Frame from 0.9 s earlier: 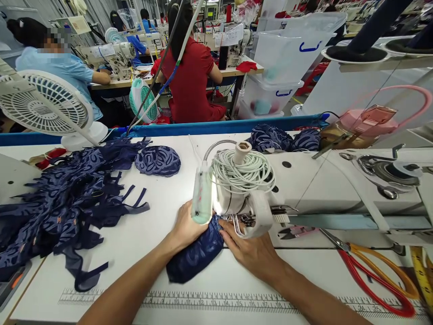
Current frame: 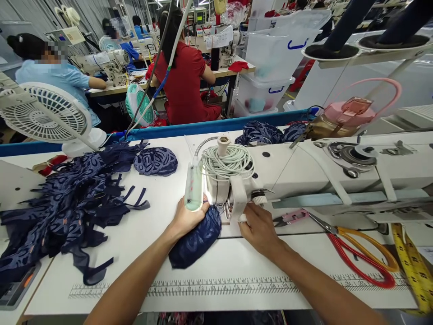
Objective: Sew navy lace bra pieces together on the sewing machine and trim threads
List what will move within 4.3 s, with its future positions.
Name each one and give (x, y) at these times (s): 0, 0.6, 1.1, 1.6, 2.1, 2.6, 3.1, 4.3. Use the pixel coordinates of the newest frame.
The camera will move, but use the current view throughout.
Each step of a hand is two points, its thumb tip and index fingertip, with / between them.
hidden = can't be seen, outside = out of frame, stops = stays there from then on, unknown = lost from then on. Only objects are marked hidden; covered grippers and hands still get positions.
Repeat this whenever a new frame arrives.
navy lace bra cup pair: (197, 238) (197, 242) (197, 239) (195, 239) (200, 300) outside outside (221, 307)
left hand: (206, 205)/(206, 205) (206, 207)/(206, 207) (205, 205)/(205, 204) (203, 203)/(202, 203) (193, 229)/(193, 237) (211, 258)/(209, 267) (221, 270)/(215, 273) (226, 276)/(225, 258)
right hand: (245, 210)/(237, 216) (231, 220)/(217, 215) (244, 211)/(238, 220) (234, 213)/(231, 219) (202, 251)/(204, 252) (213, 267)/(226, 271) (221, 267)/(232, 274) (244, 249)/(235, 248)

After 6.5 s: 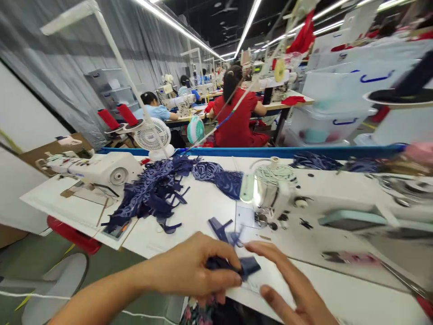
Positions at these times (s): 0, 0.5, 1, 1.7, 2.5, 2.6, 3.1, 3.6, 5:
navy lace bra band with mesh wings: (230, 259) (265, 251) (271, 262) (261, 256) (262, 254) stops
left hand: (240, 275)/(236, 281) (218, 230)/(221, 229) (264, 268)/(263, 249) (253, 255)/(253, 260) (255, 258)/(267, 255) (255, 257)/(267, 254) (254, 257)/(266, 253) (257, 261)/(267, 255) (251, 261)/(264, 260)
right hand: (261, 285)/(252, 255) (306, 269)/(307, 278) (300, 274)/(304, 283) (316, 248)/(314, 257) (323, 285)/(293, 267) (317, 276)/(299, 255) (272, 247)/(271, 253) (273, 239)/(265, 235) (278, 260)/(264, 251)

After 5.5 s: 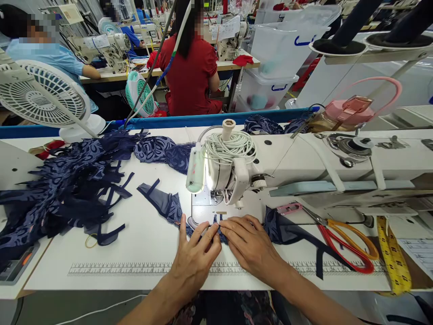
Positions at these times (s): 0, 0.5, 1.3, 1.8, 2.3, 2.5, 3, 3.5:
navy lace bra band with mesh wings: (219, 230) (219, 232) (222, 237) (226, 245) (224, 253) (220, 240) (213, 242) (213, 244)
left hand: (205, 245)/(220, 237) (211, 227)/(210, 231) (221, 234)/(214, 223) (231, 251)/(224, 232) (230, 260)/(220, 230) (217, 247)/(217, 241) (211, 243)/(211, 247) (208, 242)/(209, 247)
right hand: (232, 235)/(219, 229) (232, 235)/(221, 231) (225, 239)/(223, 225) (226, 251)/(223, 226) (221, 259)/(213, 228) (219, 239)/(218, 222) (215, 237)/(213, 234) (225, 240)/(214, 231)

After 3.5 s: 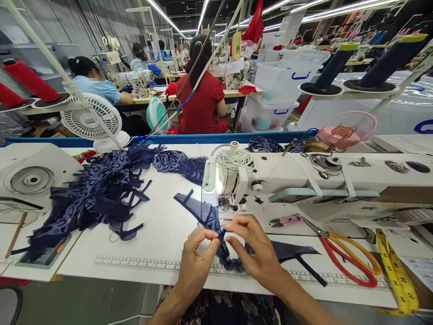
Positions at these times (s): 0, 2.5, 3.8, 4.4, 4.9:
navy lace bra band with mesh wings: (221, 239) (223, 243) (231, 245) (232, 250) (223, 256)
scissors with red and yellow handles: (342, 250) (341, 278) hidden (259, 265) (284, 270)
left hand: (217, 239)/(217, 244) (221, 239)/(220, 247) (228, 239)/(227, 247) (235, 246)/(231, 239) (237, 258)/(231, 266)
right hand: (232, 237)/(223, 226) (311, 271)/(316, 268) unknown

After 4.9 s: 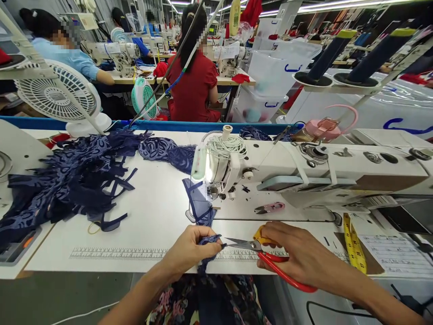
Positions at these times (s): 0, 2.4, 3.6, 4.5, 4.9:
navy lace bra band with mesh wings: (211, 242) (204, 228) (218, 212) (216, 217) (216, 219)
scissors with red and yellow handles: (269, 253) (330, 228) stops
left hand: (225, 244)/(219, 251) (208, 220)/(213, 221) (220, 241)/(223, 212) (216, 236)/(219, 222) (216, 240)/(219, 226)

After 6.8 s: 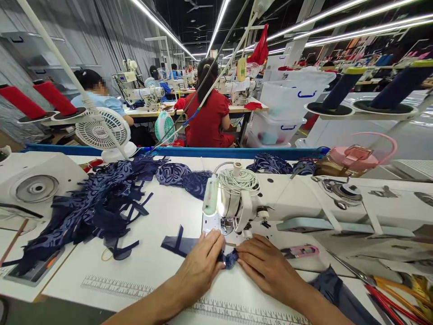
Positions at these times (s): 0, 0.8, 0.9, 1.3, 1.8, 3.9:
navy lace bra cup pair: (189, 180) (189, 180) (189, 180) (189, 180) (189, 180) (167, 203)
navy lace bra band with mesh wings: (229, 258) (233, 249) (234, 248) (234, 249) (255, 249) (217, 223)
left hand: (218, 258)/(222, 237) (224, 255)/(231, 242) (224, 254)/(231, 241) (223, 252)/(230, 238) (222, 252)/(230, 240) (157, 195)/(156, 201)
right hand: (244, 258)/(236, 260) (246, 251)/(238, 254) (246, 251)/(238, 254) (248, 256)/(239, 254) (330, 314)/(315, 281) unknown

